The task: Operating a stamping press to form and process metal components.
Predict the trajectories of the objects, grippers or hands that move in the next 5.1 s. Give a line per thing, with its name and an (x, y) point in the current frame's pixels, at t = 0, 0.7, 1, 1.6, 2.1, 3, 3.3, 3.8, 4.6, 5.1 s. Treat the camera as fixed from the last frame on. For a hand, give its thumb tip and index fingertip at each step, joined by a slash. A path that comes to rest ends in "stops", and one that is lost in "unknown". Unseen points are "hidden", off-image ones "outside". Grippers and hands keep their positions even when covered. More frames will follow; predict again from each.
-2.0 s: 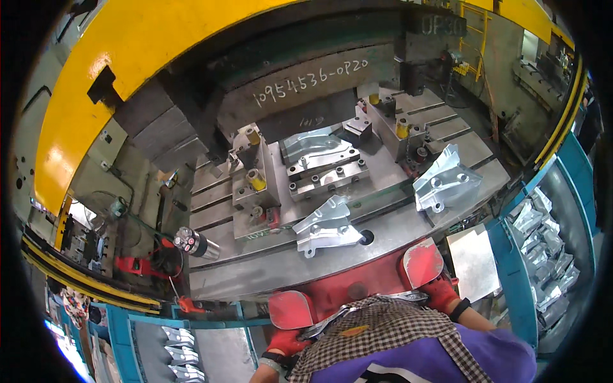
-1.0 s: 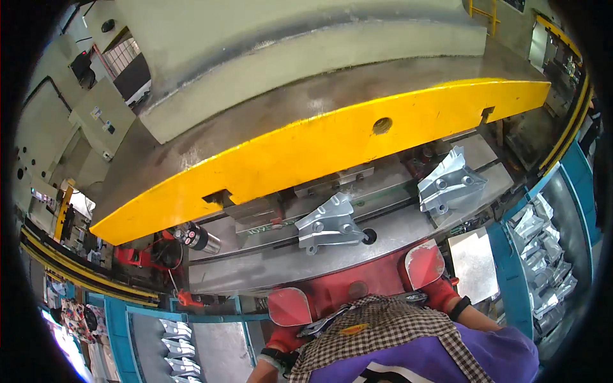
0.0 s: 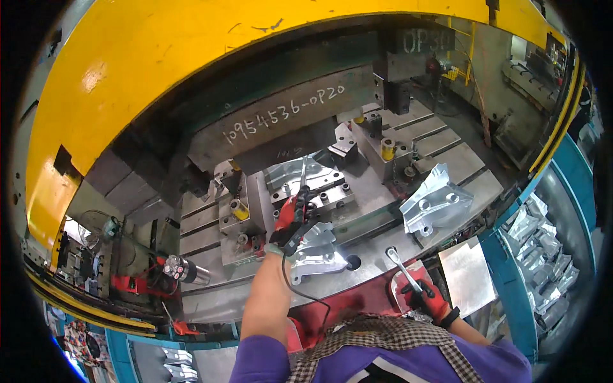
metal magnetic pickup wand: (302, 190) (309, 242) (309, 290) (283, 305) (282, 305) (300, 353) (305, 351) (306, 351) (303, 355) (294, 203)
metal magnetic pickup wand: (408, 275) (411, 273) (408, 272) (450, 237) (348, 205) (395, 298) (399, 315) (400, 315) (403, 310) (401, 279)
stamped silver metal bracket: (300, 172) (309, 192) (312, 248) stops
stamped silver metal bracket: (435, 201) (435, 201) (435, 201) (433, 201) (317, 169) (296, 170) (296, 170) (296, 170) (293, 172) (292, 174)
left hand: (299, 192)/(309, 196) (306, 262)/(319, 263) (308, 309)/(320, 306) (287, 332)/(297, 325) (296, 331)/(297, 321) (294, 369)/(293, 353) (300, 364)/(299, 347) (301, 363)/(300, 345) (297, 366)/(295, 350) (296, 217)/(305, 218)
right hand: (422, 290)/(408, 289) (423, 288)/(409, 288) (422, 285)/(407, 286) (458, 246)/(451, 255) (364, 216)/(352, 221) (406, 307)/(398, 295) (414, 323)/(412, 303) (414, 319)/(407, 302) (417, 319)/(414, 306) (420, 291)/(405, 292)

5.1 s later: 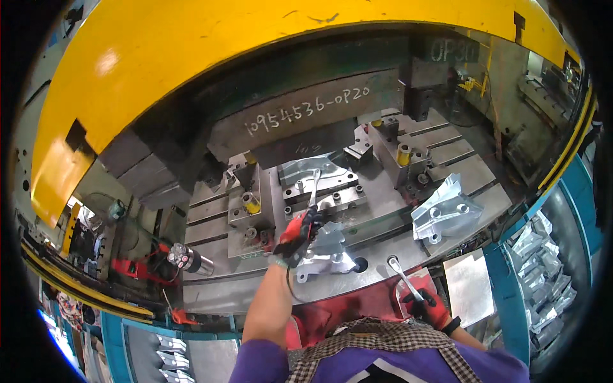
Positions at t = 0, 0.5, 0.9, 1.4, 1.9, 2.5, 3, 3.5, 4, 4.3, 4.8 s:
metal magnetic pickup wand: (312, 199) (317, 235) (312, 289) (297, 301) (293, 301) (301, 326) (303, 348) (303, 350) (304, 349) (310, 333) (316, 196)
metal magnetic pickup wand: (409, 284) (414, 284) (419, 274) (459, 247) (347, 200) (366, 233) (401, 322) (397, 324) (399, 322) (407, 309) (412, 281)
stamped silver metal bracket: (312, 170) (325, 188) (327, 252) stops
stamped silver metal bracket: (445, 210) (445, 210) (445, 210) (446, 211) (326, 168) (315, 172) stops
left hand: (313, 213)/(321, 216) (315, 253)/(326, 255) (310, 309)/(321, 305) (293, 327)/(303, 321) (295, 325)/(304, 321) (297, 343)/(302, 334) (297, 359)/(298, 342) (298, 360)/(299, 343) (297, 356)/(298, 341) (294, 353)/(296, 339) (314, 207)/(323, 211)
right hand: (426, 298)/(411, 298) (430, 298)/(413, 297) (434, 289)/(419, 288) (468, 257)/(459, 266) (365, 203)/(351, 209) (374, 248)/(374, 240) (414, 330)/(412, 312) (410, 325)/(408, 306) (411, 330)/(410, 313) (416, 319)/(412, 309) (418, 299)/(409, 295)

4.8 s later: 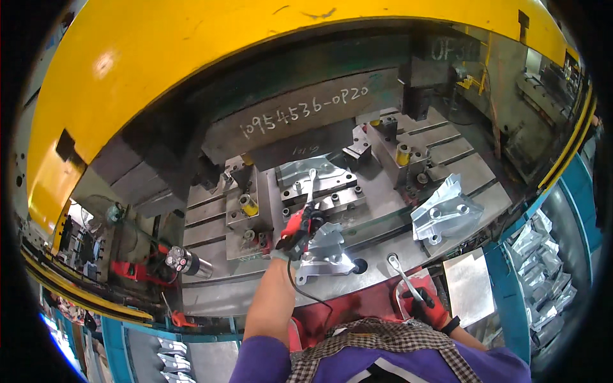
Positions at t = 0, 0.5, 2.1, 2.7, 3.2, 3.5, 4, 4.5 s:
metal magnetic pickup wand: (309, 198) (310, 261) (288, 308) (300, 354) (299, 353) (300, 354) (303, 354) (302, 237)
metal magnetic pickup wand: (409, 282) (409, 283) (325, 193) (404, 321) (402, 321) (403, 324) (405, 322) (411, 280)
stamped silver metal bracket: (308, 170) (321, 203) (319, 253) stops
stamped silver metal bracket: (445, 210) (445, 210) (305, 173) stops
left hand: (308, 210)/(317, 214) (307, 282)/(318, 279) (288, 328)/(297, 322) (291, 369)/(289, 352) (294, 364)/(294, 347) (297, 365)/(297, 349) (299, 364)/(296, 345) (295, 258)/(303, 253)
right hand: (416, 300)/(407, 297) (421, 301)/(410, 296) (331, 200)/(338, 204) (419, 332)/(411, 318) (412, 329)/(408, 309) (413, 331)/(410, 308) (418, 329)/(414, 311) (422, 293)/(408, 293)

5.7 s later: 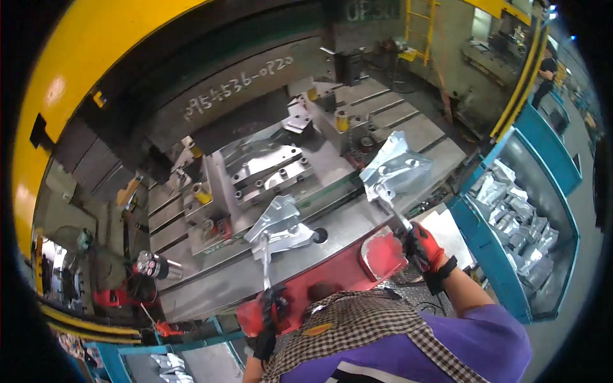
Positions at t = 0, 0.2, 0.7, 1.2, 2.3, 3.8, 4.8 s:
metal magnetic pickup wand: (266, 273) (264, 282) (266, 284) (264, 287) (288, 339) (257, 177) (260, 285)
metal magnetic pickup wand: (399, 217) (419, 204) (320, 187) (277, 169) (377, 288) (379, 241) (417, 202)
stamped silver metal bracket: (395, 168) (397, 168) (289, 155) (259, 153) (260, 155) (257, 152) (279, 230)
left hand: (272, 299)/(279, 293) (269, 308)/(277, 312) (270, 310)/(276, 309) (270, 312)/(275, 305) (282, 345)/(277, 327) (263, 189)/(268, 190) (266, 311)/(272, 303)
right hand: (415, 224)/(403, 230) (426, 213)/(423, 221) (336, 192)/(327, 197) (282, 180)/(295, 177) (393, 290)/(384, 273) (389, 258)/(383, 251) (426, 211)/(421, 219)

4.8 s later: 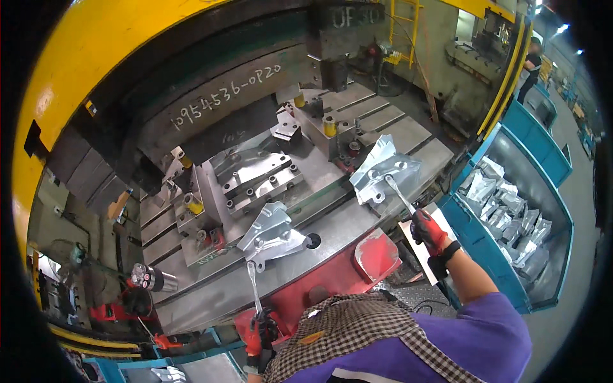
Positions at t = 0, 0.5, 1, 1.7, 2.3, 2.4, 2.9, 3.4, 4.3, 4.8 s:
metal magnetic pickup wand: (256, 294) (256, 297) (258, 302) (284, 342) (288, 345) (288, 346) (287, 344) (267, 301) (269, 259) (256, 286)
metal magnetic pickup wand: (407, 203) (408, 205) (279, 185) (364, 279) (369, 290) (370, 291) (370, 290) (368, 257) (373, 248) (405, 207)
stamped silver metal bracket: (385, 171) (381, 172) (247, 163) (245, 161) (245, 161) (245, 161) (245, 161) (245, 161) (270, 207) (271, 235)
left hand: (263, 319)/(269, 312) (263, 321)/(269, 312) (262, 324)/(269, 318) (279, 362)/(274, 347) (283, 356)/(278, 339) (283, 354)/(279, 338) (284, 353)/(280, 338) (262, 329)/(264, 317) (262, 281)/(271, 277) (257, 310)/(268, 306)
right hand: (416, 211)/(412, 219) (420, 214)/(409, 224) (297, 185)/(289, 195) (382, 282)/(373, 273) (387, 294)/(376, 276) (385, 292)/(375, 274) (385, 294)/(377, 277) (381, 274)/(376, 264) (384, 262)/(376, 258) (413, 219)/(409, 226)

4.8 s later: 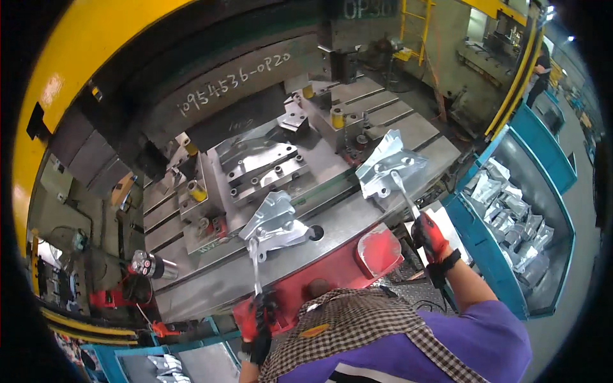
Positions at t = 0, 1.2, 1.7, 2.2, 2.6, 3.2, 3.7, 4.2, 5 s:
metal magnetic pickup wand: (257, 276) (253, 290) (265, 288) (259, 296) (285, 334) (286, 334) (287, 336) (281, 328) (245, 174)
metal magnetic pickup wand: (411, 203) (276, 167) (291, 158) (273, 162) (353, 256) (371, 285) (372, 287) (376, 276) (367, 243)
stamped silver metal bracket: (391, 166) (255, 148) (261, 143) (247, 154) (251, 147) (251, 147) hidden hidden (249, 152)
left hand: (257, 300)/(268, 296) (257, 314)/(265, 307) (265, 312)/(272, 307) (267, 319)/(268, 310) (280, 357)/(274, 341) (280, 347)/(275, 328) (283, 346)/(279, 329) (274, 345)/(271, 332) (250, 185)/(259, 186)
right hand: (419, 215)/(414, 222) (283, 177)/(293, 173) (299, 159)/(299, 170) (280, 165)/(290, 165) (367, 265)/(355, 258) (387, 289)/(378, 273) (388, 288)/(379, 274) (390, 282)/(385, 270) (381, 258)/(373, 253)

